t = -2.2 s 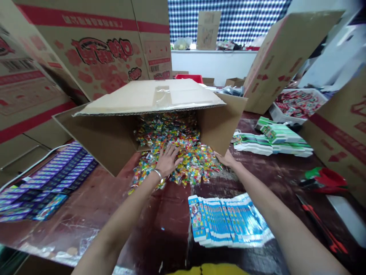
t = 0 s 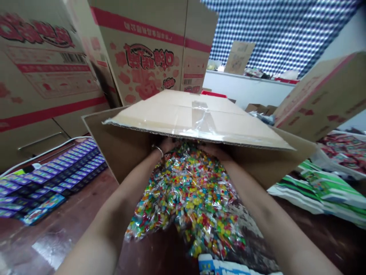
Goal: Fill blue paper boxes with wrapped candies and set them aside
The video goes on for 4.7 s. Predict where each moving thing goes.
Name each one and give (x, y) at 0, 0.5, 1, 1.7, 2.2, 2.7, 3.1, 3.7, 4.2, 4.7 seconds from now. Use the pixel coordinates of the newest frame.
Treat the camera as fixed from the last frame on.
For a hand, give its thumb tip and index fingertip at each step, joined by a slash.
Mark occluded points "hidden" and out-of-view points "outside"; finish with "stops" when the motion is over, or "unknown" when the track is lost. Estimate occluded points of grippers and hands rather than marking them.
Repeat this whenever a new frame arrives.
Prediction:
large open cardboard candy carton: (192, 136) (192, 136) (200, 124) (198, 117) (197, 117) (196, 124) (202, 127) (205, 127) (201, 133) (201, 133)
pile of wrapped candies: (188, 195) (184, 203) (194, 194) stops
left hand: (182, 141)/(179, 138) (185, 165)/(186, 154) (148, 93)/(149, 60) (157, 106)/(151, 68) (154, 116)/(150, 81) (125, 144)/(97, 114) (139, 140)/(137, 138) (129, 158)/(125, 153) (141, 172)/(148, 170) (175, 150)/(177, 145)

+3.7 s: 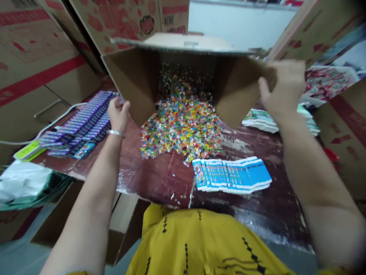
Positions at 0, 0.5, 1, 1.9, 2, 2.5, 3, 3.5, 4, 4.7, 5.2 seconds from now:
large open cardboard candy carton: (186, 73) (183, 81) stops
small blue paper box: (200, 174) (200, 174) (200, 174) (200, 176) (200, 176) (202, 168) (206, 182) (196, 173) (200, 179) (196, 187) (196, 188)
left hand: (128, 106)/(123, 104) (139, 106)/(145, 108) (160, 88)/(163, 88) (204, 191)/(198, 173) (205, 190)/(197, 171) (209, 183)/(197, 161) (203, 194)/(206, 179) (197, 175)/(196, 172) (200, 181)/(196, 167) (196, 184)/(190, 172) (196, 187)/(194, 171)
right hand: (256, 86)/(264, 73) (260, 103)/(255, 105) (225, 103)/(224, 108) (200, 166)/(199, 163) (197, 165)/(197, 162) (203, 160)/(206, 162) (209, 187)/(206, 181) (200, 172)/(200, 172) (203, 171)/(201, 168) (197, 175)/(200, 175) (197, 174)/(201, 178)

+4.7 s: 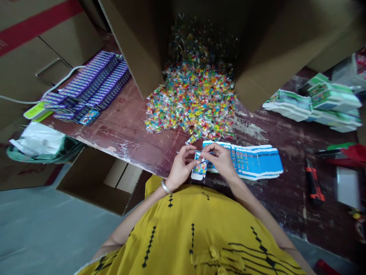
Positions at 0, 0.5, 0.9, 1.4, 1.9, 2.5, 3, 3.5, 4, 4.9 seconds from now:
small blue paper box: (200, 165) (200, 166) (200, 169) (186, 168) (176, 154) (186, 151) (188, 152) (187, 158) (189, 158) (132, 140)
left hand: (201, 162)/(196, 150) (201, 165)/(200, 149) (200, 164)/(199, 155) (179, 162)/(174, 157) (179, 163)/(177, 159) (189, 160)/(186, 154) (192, 159)/(186, 142) (190, 157)/(182, 148) (192, 160)/(183, 146) (135, 141)/(134, 131)
right hand: (203, 153)/(206, 154) (203, 152)/(207, 156) (202, 160)/(202, 159) (193, 141)/(187, 141) (195, 137)/(193, 129) (190, 143)/(189, 145) (193, 147)/(194, 142) (191, 147)/(192, 143) (188, 146)/(191, 147) (190, 154)/(187, 150)

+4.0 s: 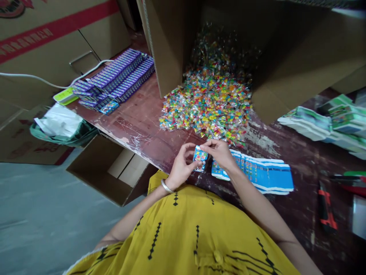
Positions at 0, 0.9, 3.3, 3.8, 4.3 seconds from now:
small blue paper box: (200, 159) (146, 134) (128, 118) stops
left hand: (203, 162)/(195, 147) (148, 135)/(149, 126) unknown
right hand: (200, 148)/(203, 149) (201, 156)/(198, 152) (197, 178)/(192, 180) (201, 176)/(196, 178) (201, 177)/(197, 177)

